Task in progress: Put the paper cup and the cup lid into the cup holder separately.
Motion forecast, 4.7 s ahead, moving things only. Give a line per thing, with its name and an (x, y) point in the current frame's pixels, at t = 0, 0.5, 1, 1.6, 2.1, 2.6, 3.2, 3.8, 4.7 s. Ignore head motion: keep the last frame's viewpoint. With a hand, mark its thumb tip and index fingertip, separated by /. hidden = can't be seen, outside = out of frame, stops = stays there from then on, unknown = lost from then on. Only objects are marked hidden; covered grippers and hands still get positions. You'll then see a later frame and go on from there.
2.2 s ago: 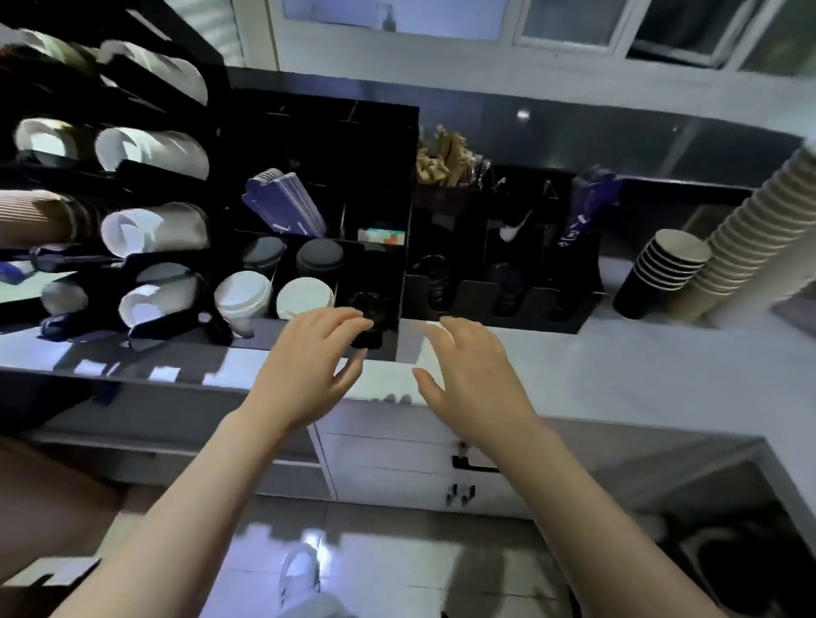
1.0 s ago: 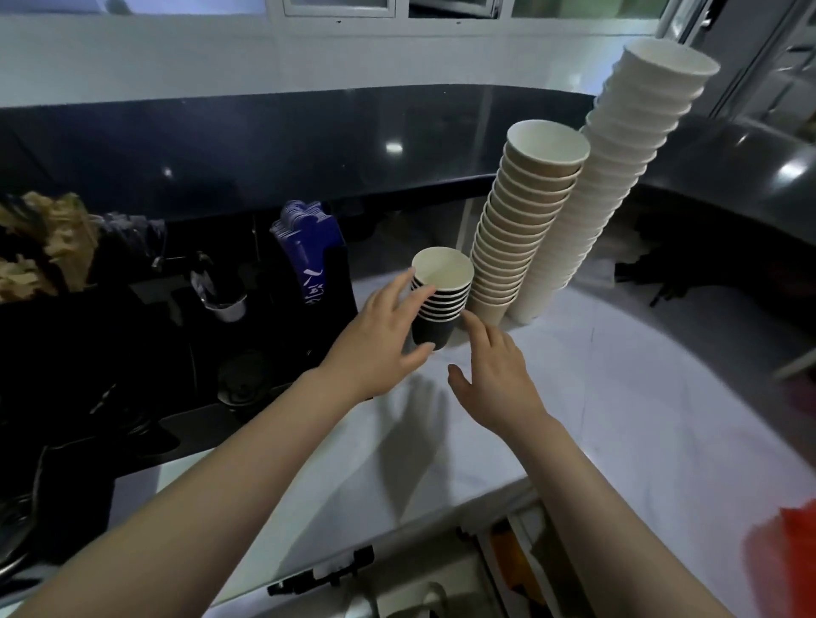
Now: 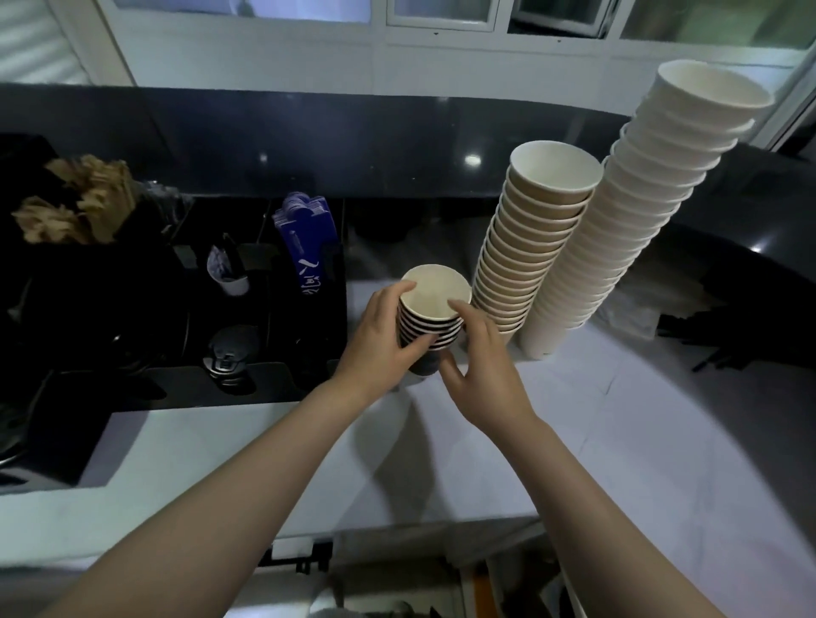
stack of black ribbed paper cups: (431, 321) (375, 359) (142, 480) outside outside outside outside outside outside
left hand: (431, 336)/(412, 286) (348, 342)/(317, 296) (28, 450)/(54, 404) outside outside outside unknown
right hand: (443, 356)/(453, 302) (406, 385)/(393, 327) (141, 505)/(120, 433) outside outside outside unknown

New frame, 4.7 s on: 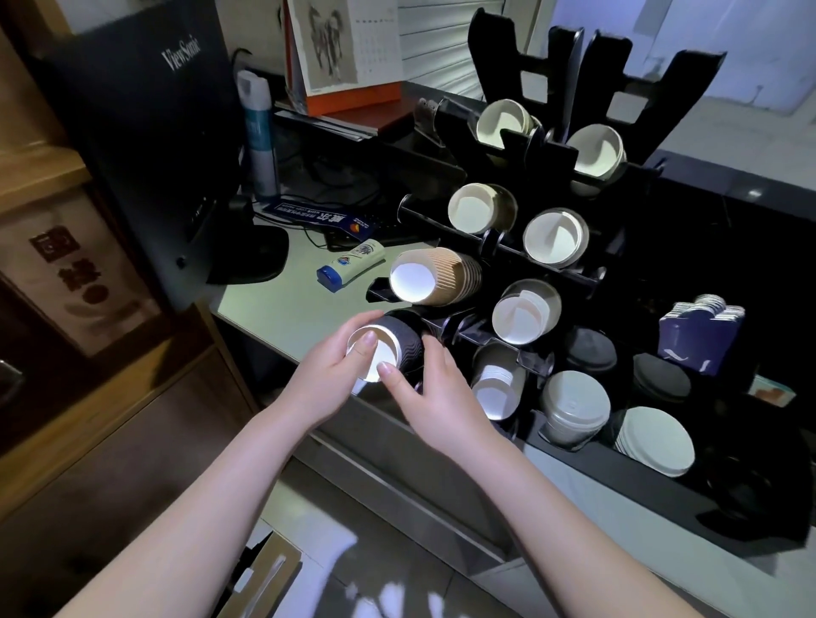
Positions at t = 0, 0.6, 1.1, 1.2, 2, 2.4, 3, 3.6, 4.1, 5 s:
stack of black ribbed paper cups: (386, 345) (396, 344) (402, 352) (403, 352) (438, 364) stops
left hand: (374, 331)/(386, 312) (386, 331)/(395, 327) (395, 339)/(399, 340) (395, 339)/(399, 341) (553, 509)/(547, 468) outside outside outside outside outside
right hand: (376, 361)/(415, 339) (404, 356)/(428, 365) (416, 363)/(433, 367) (414, 367)/(433, 369) (626, 545)/(628, 485) outside outside outside outside outside

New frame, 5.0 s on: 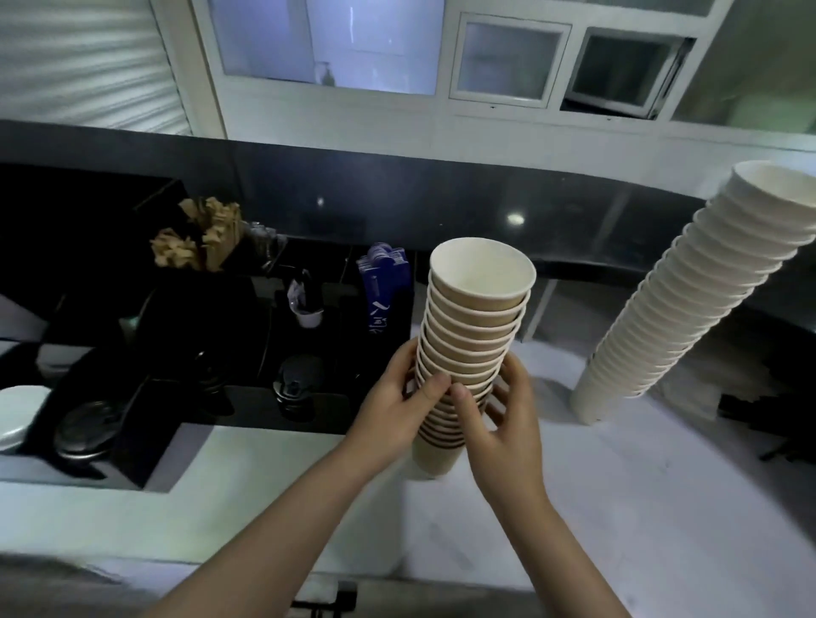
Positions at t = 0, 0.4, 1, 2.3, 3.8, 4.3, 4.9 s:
stack of tan paper cups: (472, 312) (304, 317) (111, 342) (88, 355) (18, 253) outside outside
stack of tan paper cups: (445, 420) (300, 439) (134, 466) (135, 469) (126, 460) (134, 443) (134, 443)
left hand: (448, 374)/(440, 335) (265, 392)/(260, 355) (19, 427)/(63, 378) (52, 462)/(50, 387) outside/(5, 374) outside outside
right hand: (454, 386)/(488, 343) (255, 406)/(305, 352) (32, 447)/(91, 385) outside/(63, 373) outside outside outside

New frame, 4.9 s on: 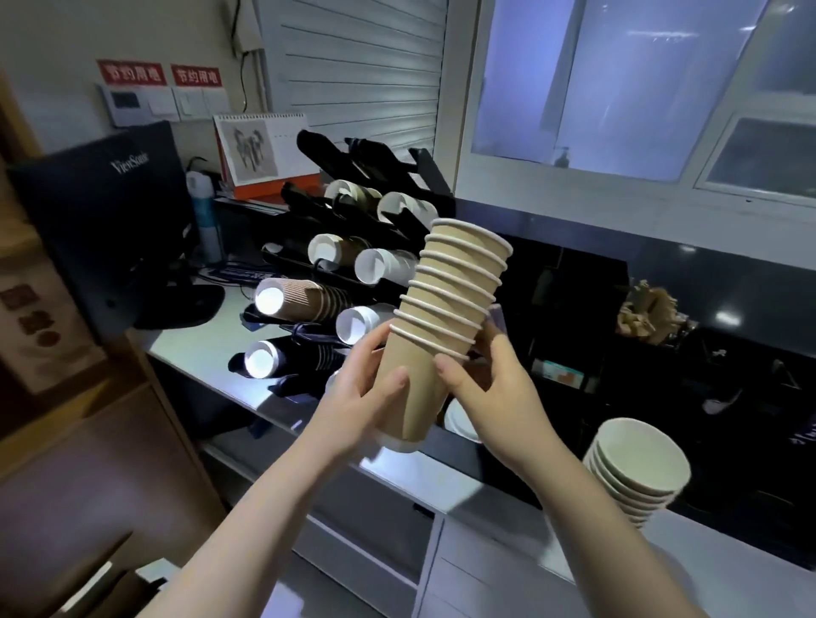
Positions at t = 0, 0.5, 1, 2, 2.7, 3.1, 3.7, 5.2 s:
stack of tan paper cups: (437, 331) (306, 293) (253, 237) (281, 210) (301, 232) (308, 242) stops
left hand: (409, 370)/(402, 326) (233, 294)/(260, 279) (153, 220)/(217, 226) (186, 158)/(250, 184) (244, 203)/(271, 214) (257, 224)/(271, 225) (243, 246)/(244, 220) (625, 534)/(599, 443)
right hand: (431, 355)/(454, 313) (239, 376)/(305, 257) (197, 232)/(241, 220) (230, 163)/(283, 196) (268, 203)/(301, 217) (281, 226)/(314, 227) (296, 260)/(326, 238) (638, 563)/(672, 514)

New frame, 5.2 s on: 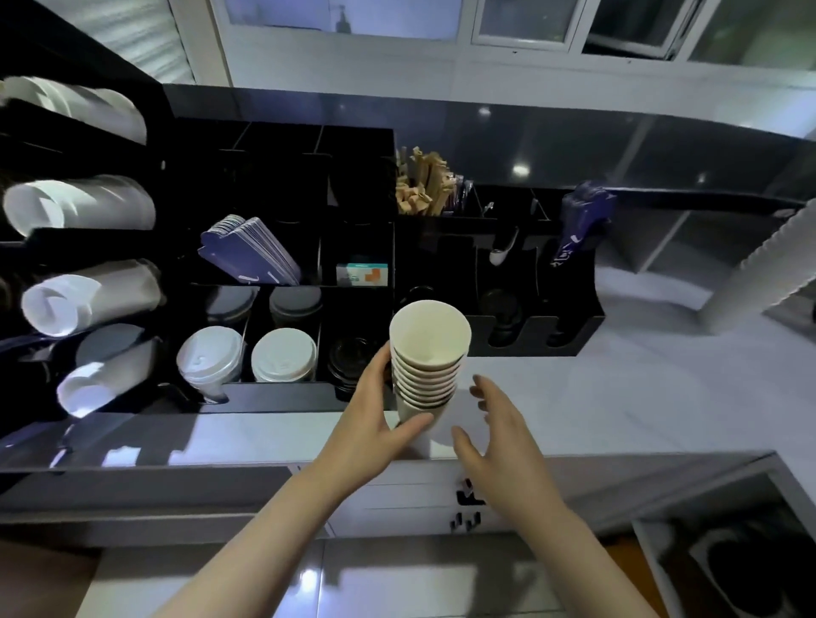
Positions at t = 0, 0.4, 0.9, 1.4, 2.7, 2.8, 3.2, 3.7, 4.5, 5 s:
stack of tan paper cups: (426, 363) (428, 355) (423, 356) (345, 338) outside outside outside outside outside outside
left hand: (435, 414)/(399, 337) (442, 400)/(404, 330) (433, 380)/(395, 314) (318, 324)/(302, 281) outside outside unknown
right hand: (454, 428)/(472, 373) (439, 435)/(465, 368) (454, 418)/(454, 358) (359, 386)/(389, 293) outside outside outside unknown

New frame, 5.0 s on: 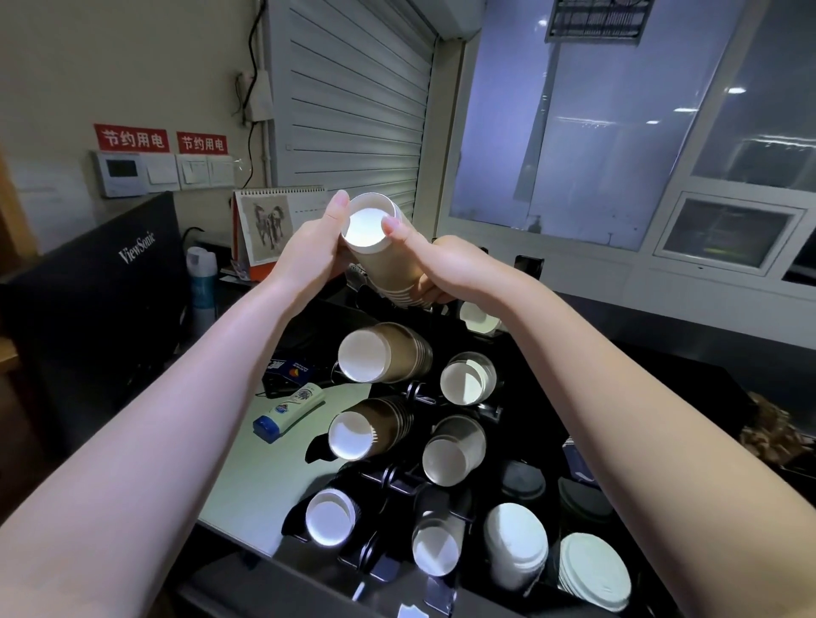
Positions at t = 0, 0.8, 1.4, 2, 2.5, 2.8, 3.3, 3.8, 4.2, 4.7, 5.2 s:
stack of tan paper cups: (386, 250) (390, 248) (399, 276) (402, 275) (384, 266) (384, 266) (384, 266) hidden hidden hidden hidden
left hand: (350, 185)/(367, 238) (351, 185)/(366, 248) (376, 243)/(387, 256) (372, 261)/(368, 256) (458, 400)/(455, 366) (636, 571)/(624, 522) outside outside outside outside outside
right hand: (382, 215)/(405, 285) (387, 217)/(410, 290) (400, 262)/(413, 280) (412, 273)/(435, 275) (521, 431)/(510, 398) (693, 578)/(670, 533) outside outside outside outside outside

